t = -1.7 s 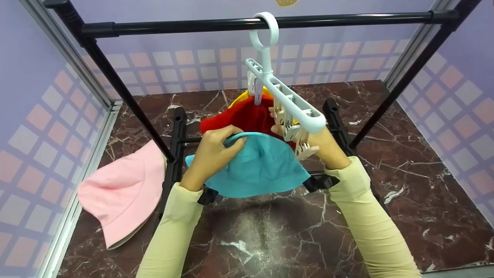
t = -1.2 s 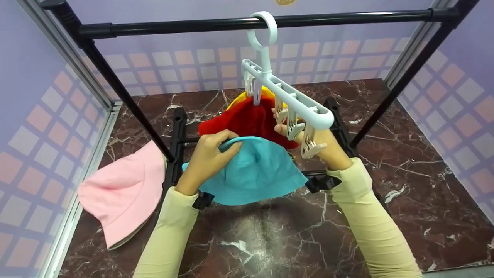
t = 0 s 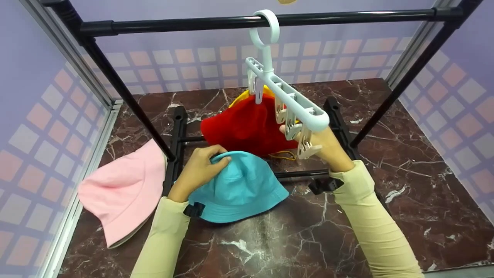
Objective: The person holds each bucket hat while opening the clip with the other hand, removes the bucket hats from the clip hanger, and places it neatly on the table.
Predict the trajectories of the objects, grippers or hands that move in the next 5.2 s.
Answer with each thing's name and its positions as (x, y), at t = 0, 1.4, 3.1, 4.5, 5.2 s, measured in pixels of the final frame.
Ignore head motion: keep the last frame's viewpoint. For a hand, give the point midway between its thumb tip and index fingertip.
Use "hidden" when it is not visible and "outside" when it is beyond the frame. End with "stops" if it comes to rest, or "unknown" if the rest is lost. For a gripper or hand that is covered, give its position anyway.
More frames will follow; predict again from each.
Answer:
light blue bucket hat: (238, 188) (233, 199) (234, 207) (232, 212) (232, 213)
left hand: (227, 156) (217, 166) (217, 175) (212, 181) (213, 181)

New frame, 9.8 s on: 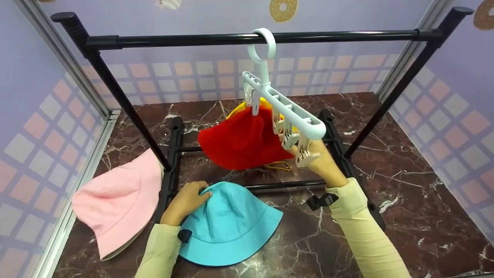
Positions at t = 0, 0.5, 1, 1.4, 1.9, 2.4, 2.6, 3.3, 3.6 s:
light blue bucket hat: (228, 224) (229, 212) stops
white plastic clip hanger: (275, 99) (274, 99) (272, 101) (268, 102) (258, 102) stops
left hand: (208, 190) (210, 179) (213, 173) (212, 173) (212, 172) (206, 165) (205, 157) (220, 123) (224, 116)
right hand: (284, 135) (286, 142) (296, 143) (286, 139) (286, 138) (284, 135) (283, 133) (282, 114) (282, 109)

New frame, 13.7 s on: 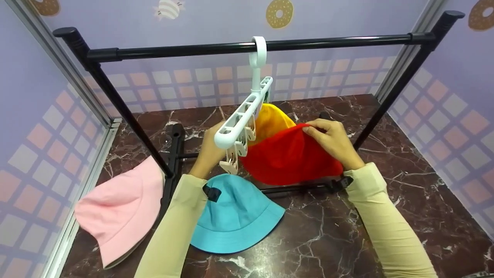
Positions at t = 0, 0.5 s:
red bucket hat: (292, 156) (300, 162)
left hand: (232, 128) (223, 136)

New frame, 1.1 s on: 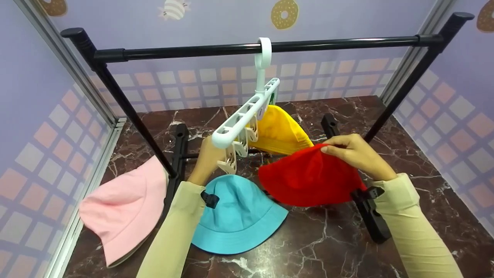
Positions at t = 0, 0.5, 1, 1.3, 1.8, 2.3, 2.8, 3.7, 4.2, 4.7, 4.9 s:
red bucket hat: (311, 177) (317, 187) (320, 194) (321, 196) (320, 204) (319, 196) (318, 192) (319, 196) stops
left hand: (222, 143) (224, 142) (228, 136) (230, 135) (230, 135) (227, 135) stops
right hand: (317, 146) (319, 156) (324, 167) (326, 169) (328, 173) (327, 164) (324, 158) (323, 158) (325, 161) (325, 160) (327, 157)

